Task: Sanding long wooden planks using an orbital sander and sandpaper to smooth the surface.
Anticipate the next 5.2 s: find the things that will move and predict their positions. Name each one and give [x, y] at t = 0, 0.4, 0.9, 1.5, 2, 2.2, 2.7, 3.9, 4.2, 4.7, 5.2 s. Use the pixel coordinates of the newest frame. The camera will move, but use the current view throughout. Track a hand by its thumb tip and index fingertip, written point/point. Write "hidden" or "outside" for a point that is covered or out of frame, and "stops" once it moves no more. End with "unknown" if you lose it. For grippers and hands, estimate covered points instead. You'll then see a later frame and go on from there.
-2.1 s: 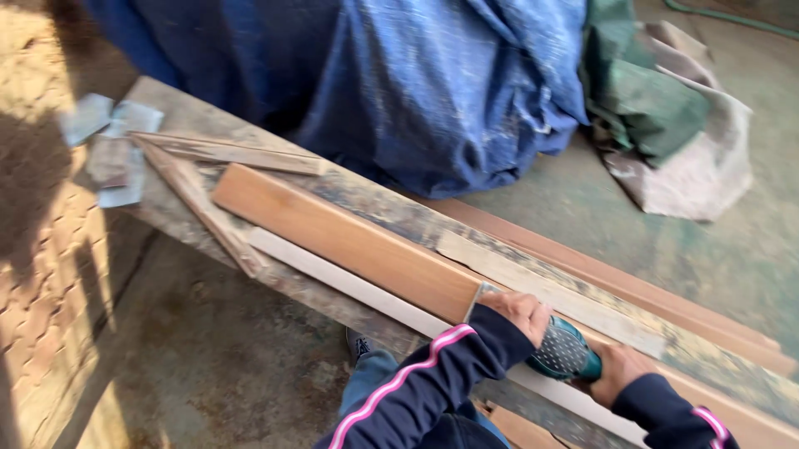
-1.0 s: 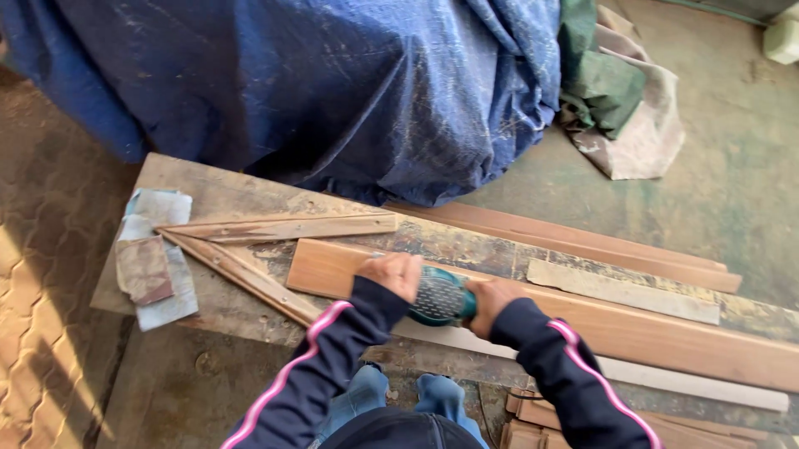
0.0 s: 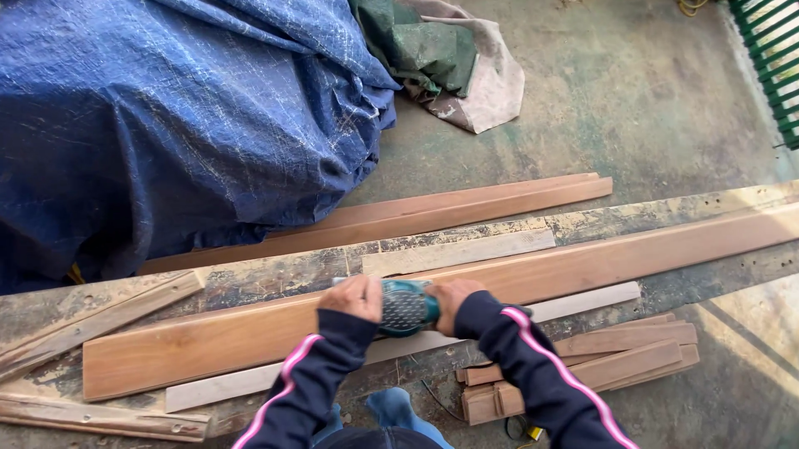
teal electric orbital sander: [399, 307] [526, 277] [561, 261] [514, 282] [439, 296] [455, 294] [538, 277] [301, 315] [200, 335] [64, 372] [200, 344]
left hand: [375, 278]/[367, 295] [509, 251]/[499, 263] [549, 238]/[538, 250] [495, 258]/[487, 270] [418, 270]/[413, 285] [436, 266]/[429, 281] [518, 254]/[508, 266] [245, 291]/[250, 304] [133, 310]/[152, 321] outside/[14, 359] [132, 318]/[148, 330]
right hand: [430, 325]/[430, 307] [545, 297]/[548, 278] [583, 282]/[578, 261] [541, 299]/[540, 282] [473, 311]/[469, 293] [487, 309]/[483, 290] [558, 298]/[557, 277] [347, 325]/[347, 302] [256, 345]/[261, 320] [129, 373]/[138, 348] [250, 355]/[257, 331]

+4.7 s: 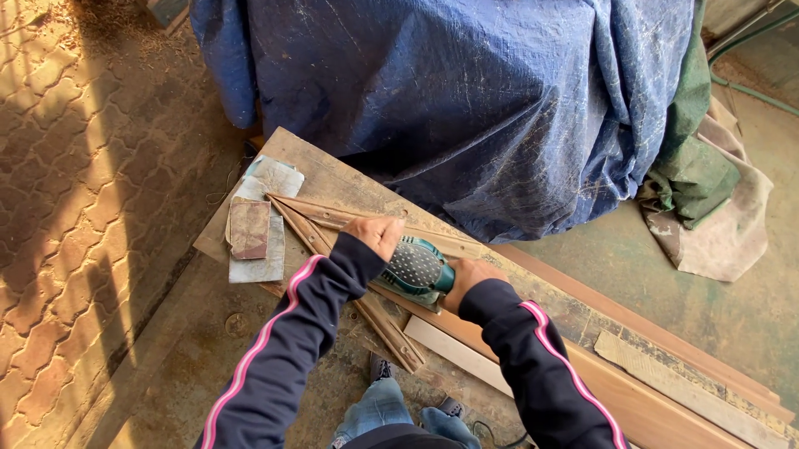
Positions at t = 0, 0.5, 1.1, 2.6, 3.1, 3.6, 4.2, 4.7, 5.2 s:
teal electric orbital sander: [412, 268] [495, 317] [645, 432] [549, 359] [607, 390] [477, 320] [412, 283] [392, 271] [518, 319]
left hand: [402, 222]/[394, 237] [488, 270]/[477, 281] [659, 398]/[641, 405] [546, 313]/[532, 322] [611, 348]/[591, 356] [469, 270]/[462, 281] [400, 227]/[394, 241] [378, 217]/[373, 232] [511, 259]/[500, 270]
right hand: [444, 300]/[449, 284] [515, 352]/[524, 336] outside/[655, 442] [564, 395]/[572, 374] [612, 423]/[627, 409] [494, 357]/[505, 336] [429, 323]/[448, 306] [416, 311]/[433, 294] [530, 357]/[544, 342]

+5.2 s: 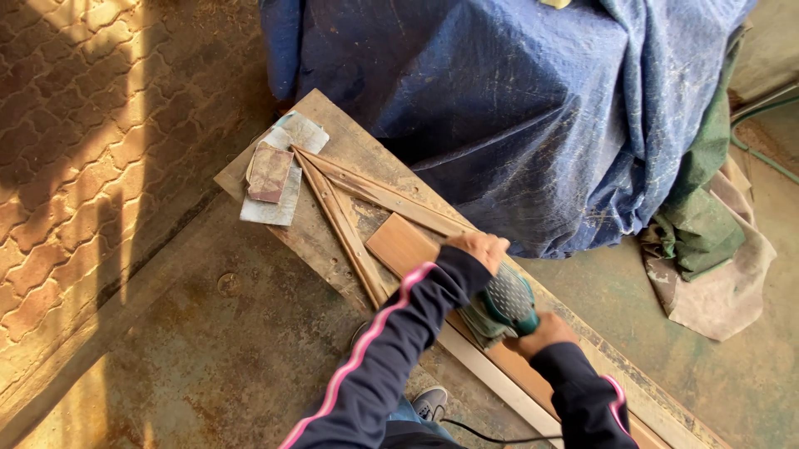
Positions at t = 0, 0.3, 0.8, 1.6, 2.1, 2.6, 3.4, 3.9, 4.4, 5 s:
teal electric orbital sander: [502, 302] [555, 358] outside [584, 395] [538, 349] outside outside outside outside [651, 433]
left hand: [505, 241]/[493, 252] [493, 273]/[484, 263] [406, 253]/[396, 229] [564, 356]/[576, 322] [563, 332]/[546, 322] outside/[668, 441] outside outside outside [678, 414]/[656, 408]
right hand: [506, 341]/[522, 331] [562, 415]/[579, 412] outside [576, 446]/[588, 448] [547, 393]/[551, 382] outside outside outside outside outside/[658, 444]

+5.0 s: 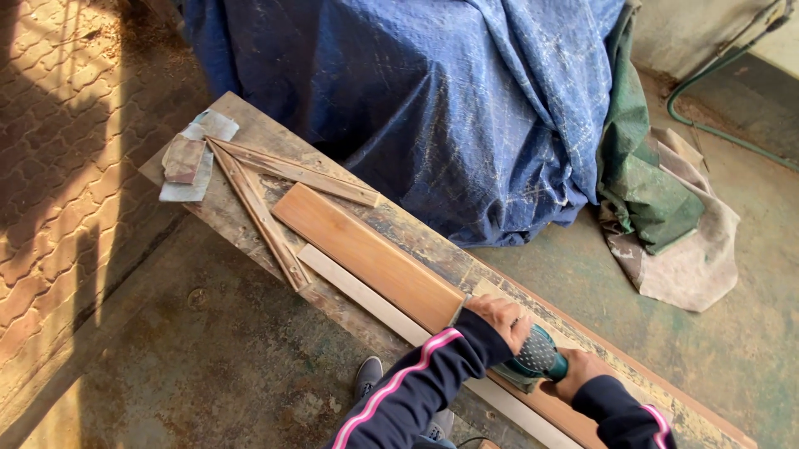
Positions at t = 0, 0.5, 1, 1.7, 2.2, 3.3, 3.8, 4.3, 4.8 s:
teal electric orbital sander: [528, 352] [442, 298] [463, 332] outside outside [585, 413] [491, 348] [398, 283] [313, 220]
left hand: [530, 318]/[517, 319] [440, 259]/[432, 265] [463, 297]/[456, 303] outside outside [601, 407]/[577, 386] [498, 317]/[476, 310] [397, 230]/[385, 247] [309, 169]/[303, 184]
right hand: [544, 388]/[551, 371] [460, 332]/[467, 316] [480, 368]/[490, 356] outside outside [600, 448]/[603, 421] [506, 379]/[518, 358] [413, 317]/[425, 298] [324, 251]/[341, 236]

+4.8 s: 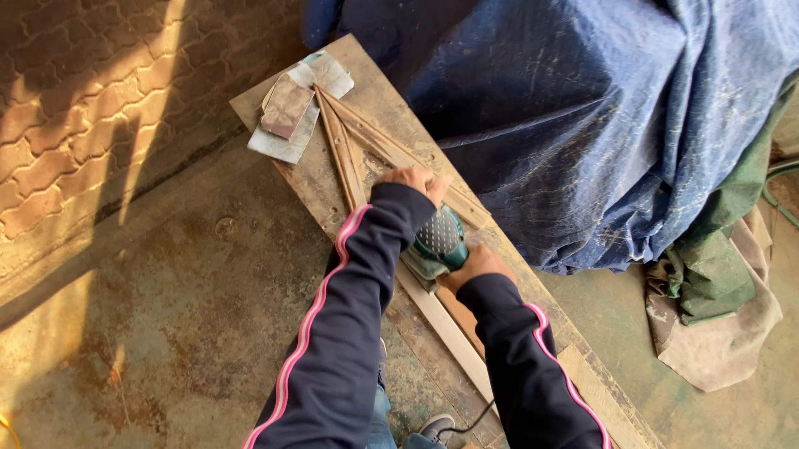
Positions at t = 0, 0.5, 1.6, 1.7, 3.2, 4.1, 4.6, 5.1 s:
teal electric orbital sander: [433, 238] [460, 245] outside outside [472, 261] outside outside outside
left hand: [449, 179]/[431, 191] [473, 183]/[454, 198] outside outside/[664, 442] [484, 212]/[466, 221] outside outside outside
right hand: [440, 281]/[457, 265] [460, 285]/[476, 272] outside outside [493, 311]/[498, 302] outside outside outside

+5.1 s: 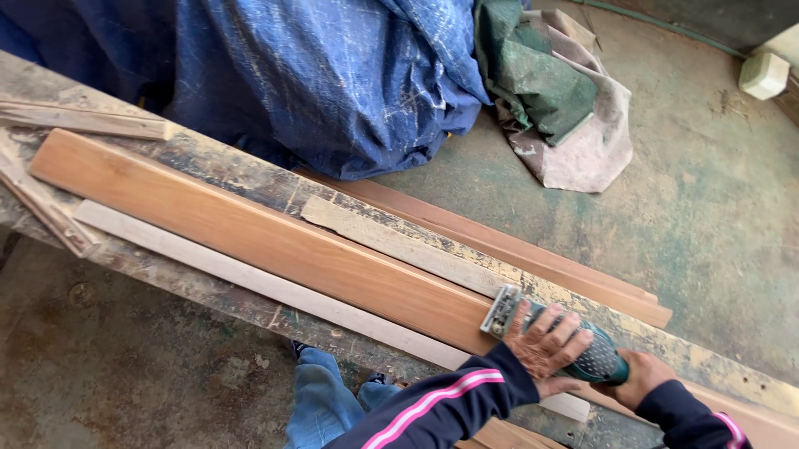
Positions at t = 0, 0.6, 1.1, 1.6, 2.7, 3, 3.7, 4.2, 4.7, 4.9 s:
teal electric orbital sander: [574, 345] [433, 300] [555, 346] [516, 331] [492, 315] [569, 347] [516, 351] [462, 333] [599, 367] [623, 363]
left hand: [578, 389]/[587, 335] [445, 336]/[422, 284] [554, 396]/[554, 336] [540, 322]/[508, 305] [497, 296]/[474, 293] [581, 332]/[553, 326] [525, 337]/[501, 331] [465, 320]/[442, 316] [611, 424]/[621, 361] [629, 422]/[647, 357]
right hand: [592, 384]/[606, 369] [462, 335]/[471, 315] [577, 386]/[587, 367] [537, 370]/[550, 351] [513, 353]/[522, 334] [585, 385]/[600, 367] [540, 386]/[546, 366] [485, 365]/[495, 348] [619, 412]/[628, 393] [637, 409]/[649, 393]

